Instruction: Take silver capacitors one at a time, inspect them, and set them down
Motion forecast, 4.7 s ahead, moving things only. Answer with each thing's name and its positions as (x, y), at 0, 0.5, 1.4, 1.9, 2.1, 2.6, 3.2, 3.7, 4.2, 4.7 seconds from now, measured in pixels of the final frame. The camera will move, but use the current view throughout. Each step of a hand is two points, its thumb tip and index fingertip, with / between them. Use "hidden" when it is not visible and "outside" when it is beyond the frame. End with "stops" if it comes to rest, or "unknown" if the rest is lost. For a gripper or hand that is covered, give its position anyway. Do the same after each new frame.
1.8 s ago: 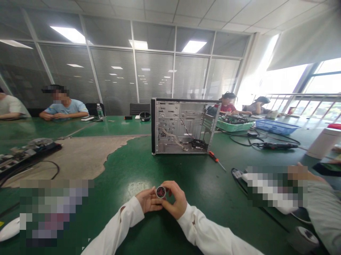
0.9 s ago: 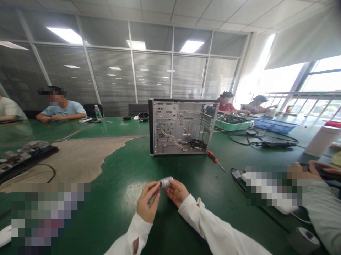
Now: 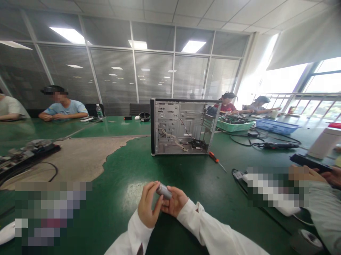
silver cylindrical capacitor: (164, 191) (163, 192) (157, 188) (156, 191) (158, 191) (160, 190) (157, 189) (156, 189) (150, 185) (151, 186)
left hand: (160, 198)/(160, 183) (166, 201)/(161, 182) (152, 184)/(155, 183) (155, 188)/(151, 181) (160, 198)/(156, 180) (163, 204)/(161, 183) (159, 198)/(158, 184) (158, 195)/(158, 185) (150, 193)/(149, 181) (139, 193)/(147, 186)
right hand: (168, 186)/(160, 190) (167, 189)/(161, 189) (165, 188)/(160, 186) (165, 188)/(164, 183) (164, 191)/(163, 184) (162, 199)/(161, 179) (161, 188)/(158, 184) (158, 186)/(156, 185) (172, 182)/(171, 182) (189, 183)/(182, 176)

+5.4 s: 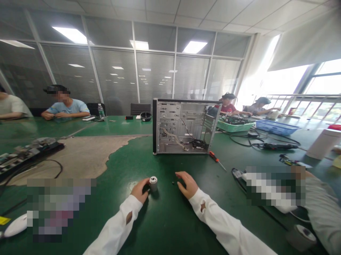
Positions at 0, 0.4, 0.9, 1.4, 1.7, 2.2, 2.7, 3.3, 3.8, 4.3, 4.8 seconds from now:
silver cylindrical capacitor: (153, 183) (182, 211) (217, 221) (271, 237) (307, 248) (307, 248) (307, 248) (307, 248) (307, 248) hidden hidden
silver cylindrical capacitor: (302, 237) (302, 237) (302, 237) (302, 237) (302, 237) (302, 237) (302, 237) (302, 237) (302, 237) (302, 237) (282, 224)
left hand: (145, 192)/(151, 180) (167, 208)/(170, 206) (165, 204)/(170, 204) stops
right hand: (179, 186)/(175, 174) (183, 221)/(177, 201) unknown

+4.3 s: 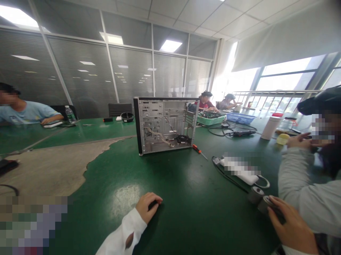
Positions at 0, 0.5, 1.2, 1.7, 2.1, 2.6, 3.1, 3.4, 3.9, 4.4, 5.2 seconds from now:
silver cylindrical capacitor: (256, 196) (252, 195) (165, 185) (149, 183) (150, 182) (148, 184) (147, 185) (150, 189) (154, 183) (156, 176) (156, 181)
left hand: (157, 204)/(162, 203) (157, 205)/(162, 203) (154, 203)/(155, 188) (149, 189)/(145, 177) (151, 185)/(151, 178) (145, 183)/(140, 176) (144, 182)/(145, 178) (147, 183)/(147, 181) (147, 183)/(149, 184) (150, 189)/(148, 178) (157, 196)/(150, 175)

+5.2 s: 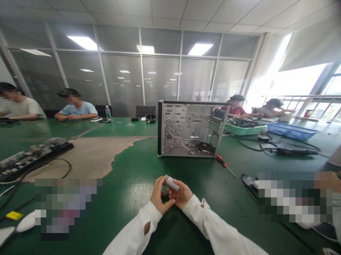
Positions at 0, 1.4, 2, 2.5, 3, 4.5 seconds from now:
silver cylindrical capacitor: (172, 184) (168, 187) (167, 189) (165, 189) (166, 189) (158, 184)
small black cap: hidden hidden hidden hidden (170, 181) (177, 184)
left hand: (172, 201)/(166, 177) (168, 198)/(165, 177) (165, 197)/(168, 185) (168, 195)/(167, 185) (167, 196)/(166, 184) (150, 191)/(155, 182)
right hand: (174, 180)/(168, 183) (168, 188)/(165, 188) (166, 198)/(164, 188) (171, 189)/(167, 184) (173, 184)/(171, 182) (190, 182)/(185, 176)

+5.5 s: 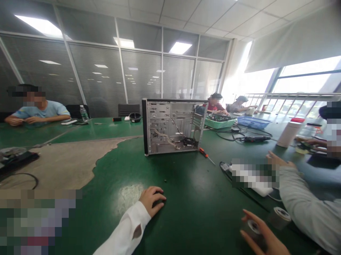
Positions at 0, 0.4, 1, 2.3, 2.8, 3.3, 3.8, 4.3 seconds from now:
silver cylindrical capacitor: (279, 218) (279, 218) (251, 199) (250, 200) (250, 200) (250, 200) (220, 191) (193, 182)
silver cylindrical capacitor: (254, 230) (258, 220) (263, 207) hidden (264, 210) stops

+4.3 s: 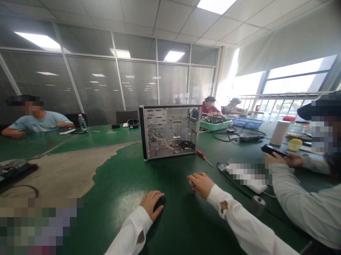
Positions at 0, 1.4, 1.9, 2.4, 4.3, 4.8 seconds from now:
silver cylindrical capacitor: (191, 183) (154, 185) (151, 184) (153, 188) stops
left hand: (161, 206)/(164, 195) (156, 187)/(154, 179) (149, 182)/(145, 179) (151, 182)/(148, 182) (155, 191)/(153, 182) (152, 187)/(153, 185)
right hand: (195, 188)/(188, 180) (160, 196)/(157, 175) (160, 194)/(157, 178) (159, 196)/(154, 184) (159, 179)/(155, 192) (159, 179)/(157, 192)

